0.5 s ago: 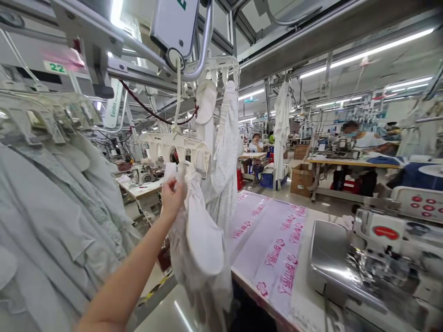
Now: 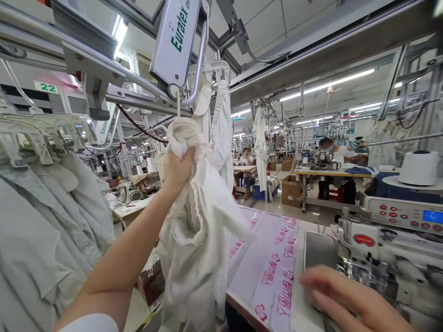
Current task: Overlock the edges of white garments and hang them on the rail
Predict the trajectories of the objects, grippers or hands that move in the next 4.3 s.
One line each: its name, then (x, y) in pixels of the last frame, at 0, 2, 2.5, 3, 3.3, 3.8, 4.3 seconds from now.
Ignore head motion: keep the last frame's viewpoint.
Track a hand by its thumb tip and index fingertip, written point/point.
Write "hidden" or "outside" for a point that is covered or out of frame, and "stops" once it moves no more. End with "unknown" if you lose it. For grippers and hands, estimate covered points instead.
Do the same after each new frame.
white trousers with elastic waistband: (194, 231) (334, 315) (325, 286) outside (285, 239) (255, 245) (252, 241)
right hand: (313, 300)/(300, 275) (329, 328)/(337, 325) (348, 305)/(351, 323) outside (407, 330)/outside (320, 280)/(318, 289) (322, 305)/(322, 319)

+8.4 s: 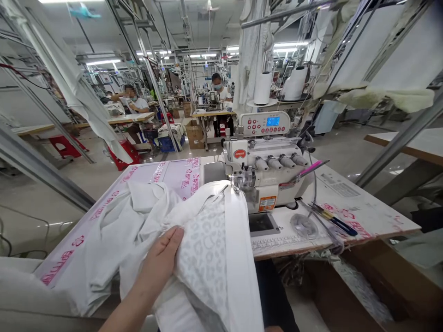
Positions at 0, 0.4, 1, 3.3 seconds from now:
white trousers with elastic waistband: (170, 244) (174, 236) (183, 223) (179, 243)
left hand: (183, 229)/(184, 239) (186, 199)/(185, 214) (194, 160)/(195, 167) (195, 204)/(195, 211)

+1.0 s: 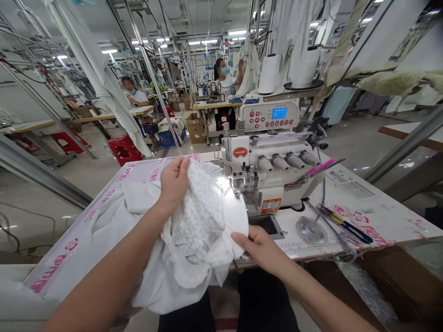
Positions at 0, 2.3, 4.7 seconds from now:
white trousers with elastic waistband: (173, 235) (170, 258) (156, 256)
left hand: (187, 161)/(188, 169) (188, 212)/(189, 218) (178, 224)/(174, 236)

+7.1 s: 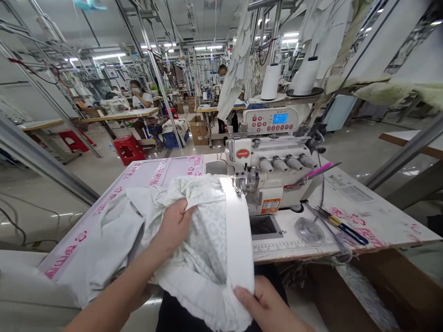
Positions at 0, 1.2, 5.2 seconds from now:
white trousers with elastic waistband: (173, 240) (187, 229) (178, 273)
left hand: (194, 204)/(192, 215) (240, 310)/(237, 321) (170, 242)/(180, 220)
right hand: (237, 292)/(244, 315) (242, 286)/(247, 290) unknown

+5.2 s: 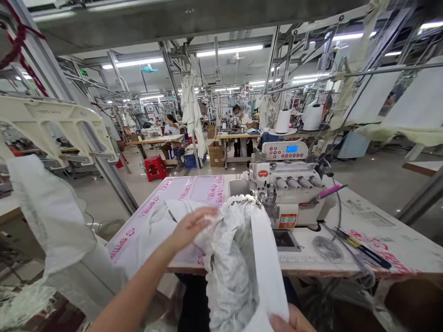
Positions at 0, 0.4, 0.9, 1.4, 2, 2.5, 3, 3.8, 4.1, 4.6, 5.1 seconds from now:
white trousers with elastic waistband: (218, 254) (211, 245) (204, 237) (207, 233) (209, 217) (214, 234) (208, 237) (205, 220) (204, 213) (209, 210) (205, 216)

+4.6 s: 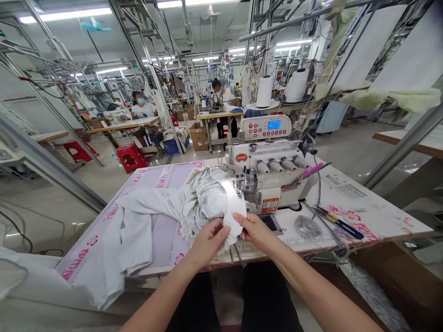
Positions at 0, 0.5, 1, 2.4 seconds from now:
white trousers with elastic waistband: (176, 212) (173, 219) (177, 213) (162, 213)
left hand: (231, 234)/(233, 235) (204, 224)/(206, 220) (228, 243)/(229, 204) (201, 223)/(213, 207)
right hand: (235, 214)/(238, 229) (231, 244)/(239, 270) (232, 222)/(236, 243) (236, 203)/(241, 201)

